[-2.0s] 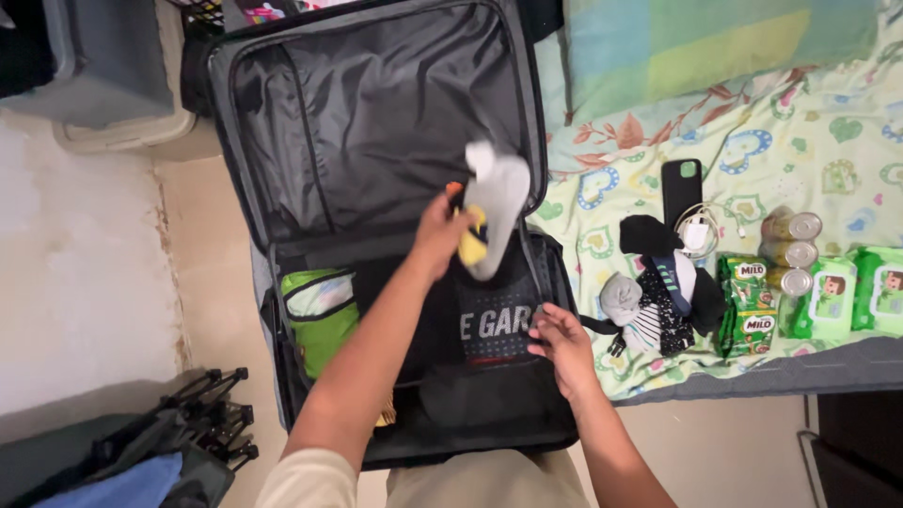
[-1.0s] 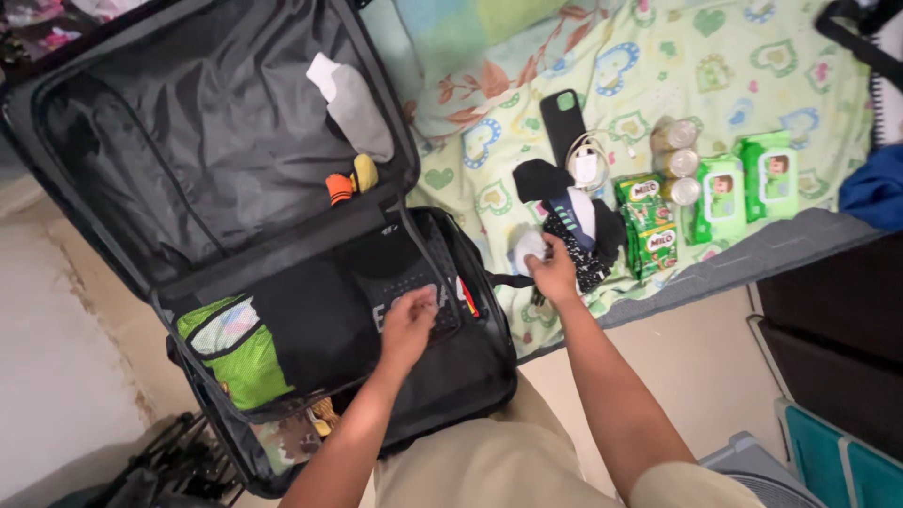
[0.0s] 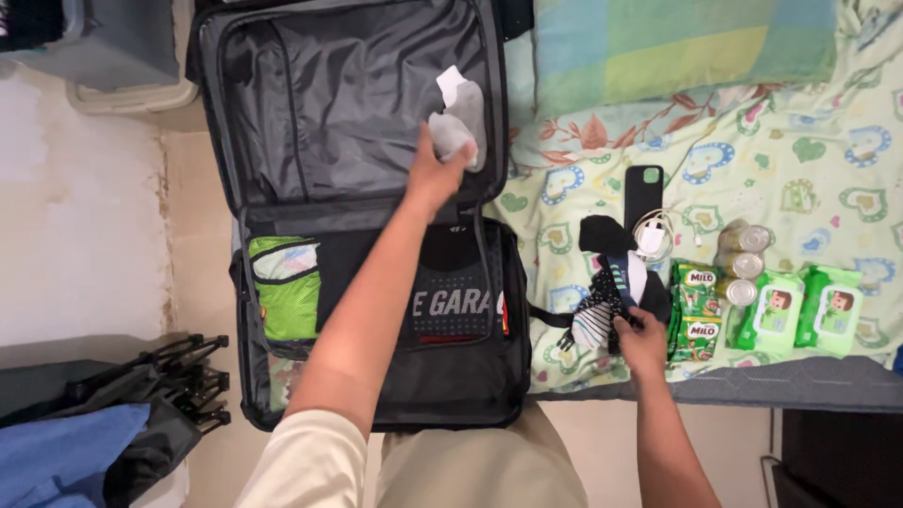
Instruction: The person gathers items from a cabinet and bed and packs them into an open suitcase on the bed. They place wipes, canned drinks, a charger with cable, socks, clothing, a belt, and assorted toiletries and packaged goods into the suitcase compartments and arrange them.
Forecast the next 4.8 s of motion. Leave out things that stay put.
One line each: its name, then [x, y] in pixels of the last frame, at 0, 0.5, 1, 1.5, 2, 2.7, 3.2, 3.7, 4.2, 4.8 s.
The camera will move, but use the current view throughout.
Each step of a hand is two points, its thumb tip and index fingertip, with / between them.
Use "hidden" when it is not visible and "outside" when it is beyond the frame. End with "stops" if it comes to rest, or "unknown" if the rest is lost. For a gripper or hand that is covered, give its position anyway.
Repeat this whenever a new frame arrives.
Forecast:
rolled grey sock ball: [450, 137] [469, 148] stops
bunch of patterned socks: [618, 296] [613, 295] [626, 303] [565, 304] [423, 271] [413, 93] [424, 129] stops
dark grey socks: hidden hidden hidden hidden hidden [539, 148] [539, 148] [568, 167] [554, 199] [455, 192]
folded black sock: [604, 234] [604, 234] [604, 234] [604, 234] [604, 234] [604, 234] [604, 234] [604, 234] [599, 252] [471, 208]
left hand: [467, 153]/[424, 132] [456, 335]/[451, 320] [481, 316]/[481, 300] [482, 335]/[463, 271] [436, 319]/[451, 310] [407, 110]/[420, 108] [438, 217]/[439, 203] [569, 196]/[571, 144] [551, 217]/[548, 201] [471, 223]/[460, 193]
right hand: [618, 318]/[636, 306] [608, 307]/[633, 280] [650, 319]/[660, 304] [591, 337]/[609, 319] [430, 343]/[428, 312] [514, 281]/[519, 265] [580, 283]/[583, 276] [608, 266]/[614, 277] [604, 264]/[605, 260] [513, 311]/[509, 301]

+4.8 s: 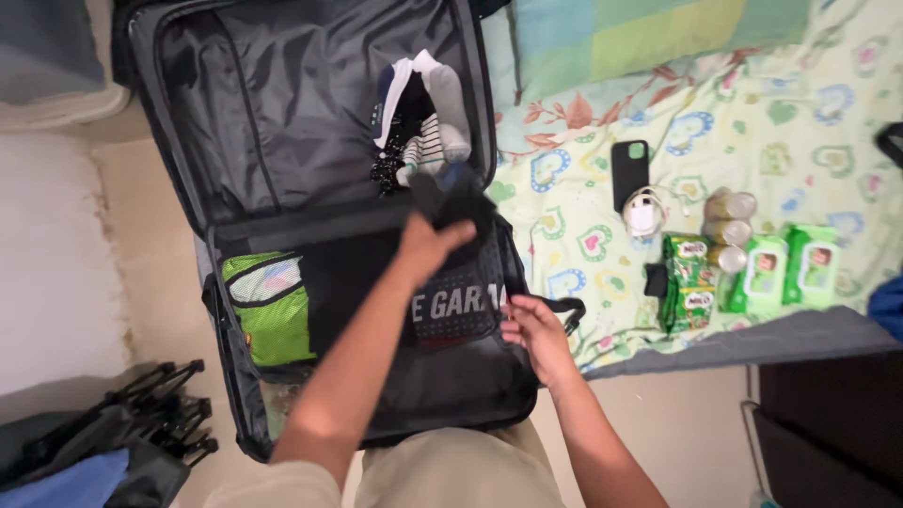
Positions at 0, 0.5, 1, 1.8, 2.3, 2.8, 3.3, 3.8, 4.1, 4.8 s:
dark grey socks: [449, 195] [424, 123] [435, 104] stops
folded black sock: [470, 212] [429, 93] [448, 84] stops
green Milo sachets: [689, 284] [689, 284] [689, 284] [682, 279] [683, 282] [657, 319] [457, 307] [329, 137] [352, 143] [385, 144]
left hand: [474, 229]/[456, 197] [429, 170]/[410, 142] [433, 337]/[440, 320] [583, 397]/[584, 381] [548, 389]/[544, 377] [602, 364]/[584, 341] [467, 309]/[455, 290] [340, 153]/[324, 136] [365, 162]/[337, 145] [390, 183]/[368, 161]
right hand: [519, 312]/[513, 301] [522, 372]/[520, 364] [530, 352]/[527, 344] [664, 309]/[688, 301] [664, 299]/[680, 292] [638, 348]/[652, 325] [502, 346]/[506, 320] [464, 337]/[470, 319] [489, 325]/[500, 310] [518, 359]/[529, 339]

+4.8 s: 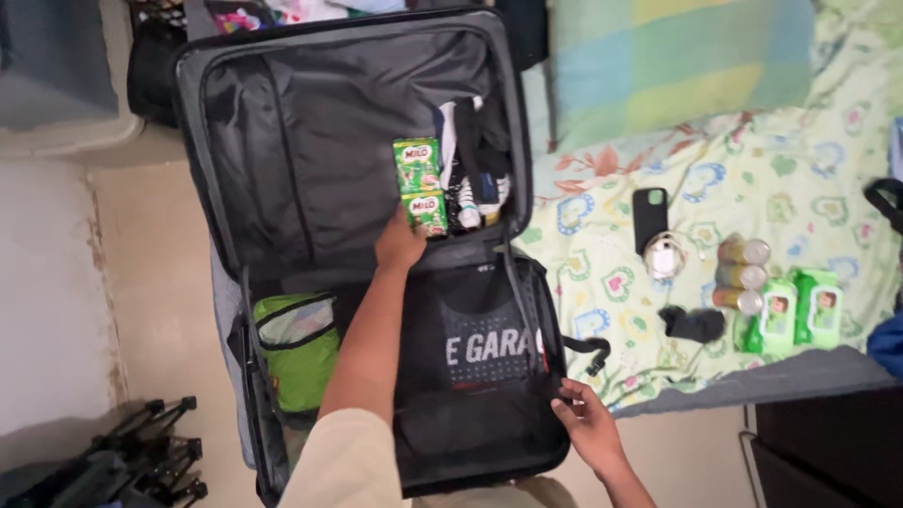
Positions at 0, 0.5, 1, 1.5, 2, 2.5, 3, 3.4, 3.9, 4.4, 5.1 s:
three-pack of gold cans: [744, 275] [744, 275] [744, 275] [736, 273] [698, 286] [490, 344] [402, 215] [389, 198] stops
left hand: [422, 225]/[400, 203] [507, 329]/[501, 316] [674, 357]/[671, 346] [694, 370]/[692, 359] [654, 346]/[637, 319] [511, 339]/[465, 319] [429, 230]/[387, 201] [408, 203]/[374, 179] [425, 242]/[392, 218] [538, 334]/[536, 322] [707, 339]/[703, 331]
right hand: [556, 404]/[564, 383] [611, 388]/[608, 376] [702, 320]/[700, 313] [703, 297]/[741, 270] [682, 328]/[715, 286] [509, 382]/[516, 333] [463, 325]/[468, 274] [519, 346]/[524, 313] [542, 369]/[547, 342] [612, 347]/[608, 333] [745, 343]/[763, 343]

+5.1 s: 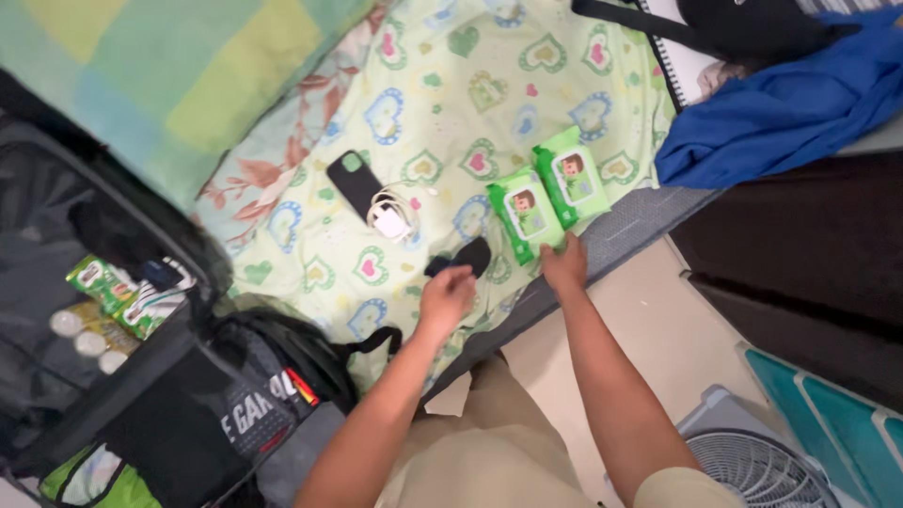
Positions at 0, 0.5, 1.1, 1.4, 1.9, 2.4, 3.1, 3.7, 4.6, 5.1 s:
green wet wipes pack: [525, 214] [507, 230] [475, 278] [411, 311] [275, 385] [143, 447] [88, 349] [28, 381] [38, 389] [38, 389]
green wet wipes pack: [571, 176] [571, 176] [542, 190] [514, 202] [279, 360] [141, 425] [86, 351] [72, 358] stops
left hand: [469, 282]/[470, 272] [491, 223]/[502, 227] [458, 289]/[483, 268] [393, 328]/[414, 298] [241, 406]/[244, 369] [117, 476]/[149, 433] [76, 358]/[82, 344] [6, 392]/[14, 384] [129, 419]/[80, 421] [225, 472]/[208, 453]
right hand: [545, 244]/[567, 231] [535, 247]/[535, 251] [536, 207]/[562, 197] [504, 209]/[543, 190] [303, 383]/[303, 335] [201, 439]/[198, 402] [297, 370]/[306, 355] [332, 374]/[341, 359] [297, 393]/[300, 381] [308, 422]/[307, 408]

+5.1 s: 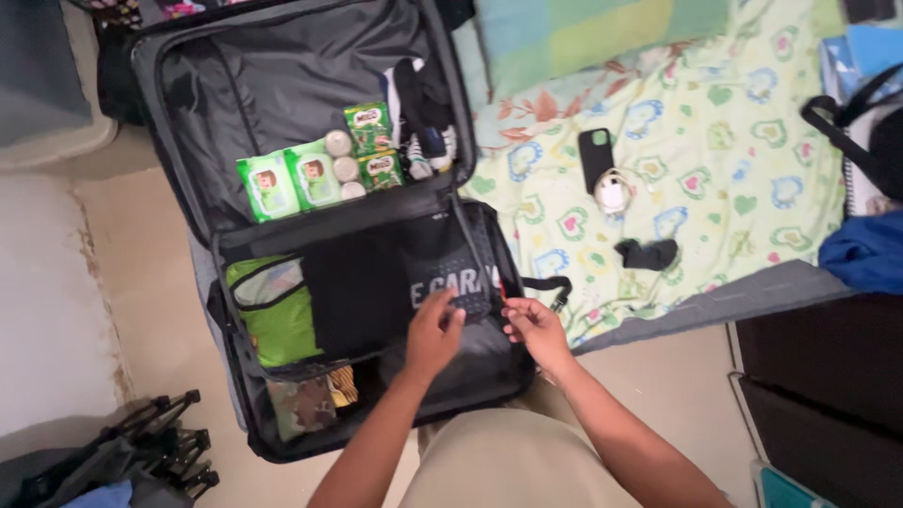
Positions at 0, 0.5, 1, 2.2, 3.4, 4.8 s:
small black sock: [646, 254] [646, 254] [646, 254] [418, 131] hidden hidden
left hand: [460, 312]/[453, 290] [558, 379]/[552, 361] [530, 418]/[527, 402] [432, 151]/[410, 142] [368, 447]/[363, 428] outside
right hand: [514, 312]/[510, 302] [602, 357]/[597, 345] [623, 304]/[619, 282] [540, 326]/[541, 311] [500, 440]/[492, 423] outside

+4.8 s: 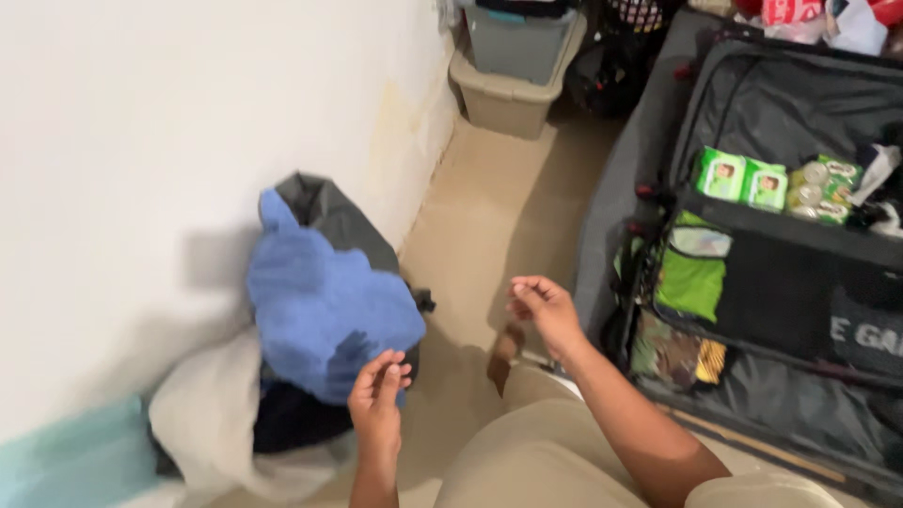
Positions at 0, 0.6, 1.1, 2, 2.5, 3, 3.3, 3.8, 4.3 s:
small red Robinsons plastic bag: [793, 11] [793, 11] [793, 11] [793, 11] [793, 11] [758, 37] outside [701, 31] [690, 32]
left hand: [393, 368]/[392, 353] [447, 161]/[450, 154] [518, 47]/[526, 45] outside/[704, 2] [747, 36]/[748, 41] [765, 12]/[754, 29] outside [704, 35]/[689, 38] [695, 41]/[677, 74]
right hand: [520, 285]/[514, 284] [587, 136]/[582, 136] [633, 130]/[632, 131] [763, 72]/[763, 75] [762, 78]/[761, 82] [762, 71]/[762, 76] [784, 72]/[782, 77] [780, 68]/[777, 73] [764, 70]/[759, 75]

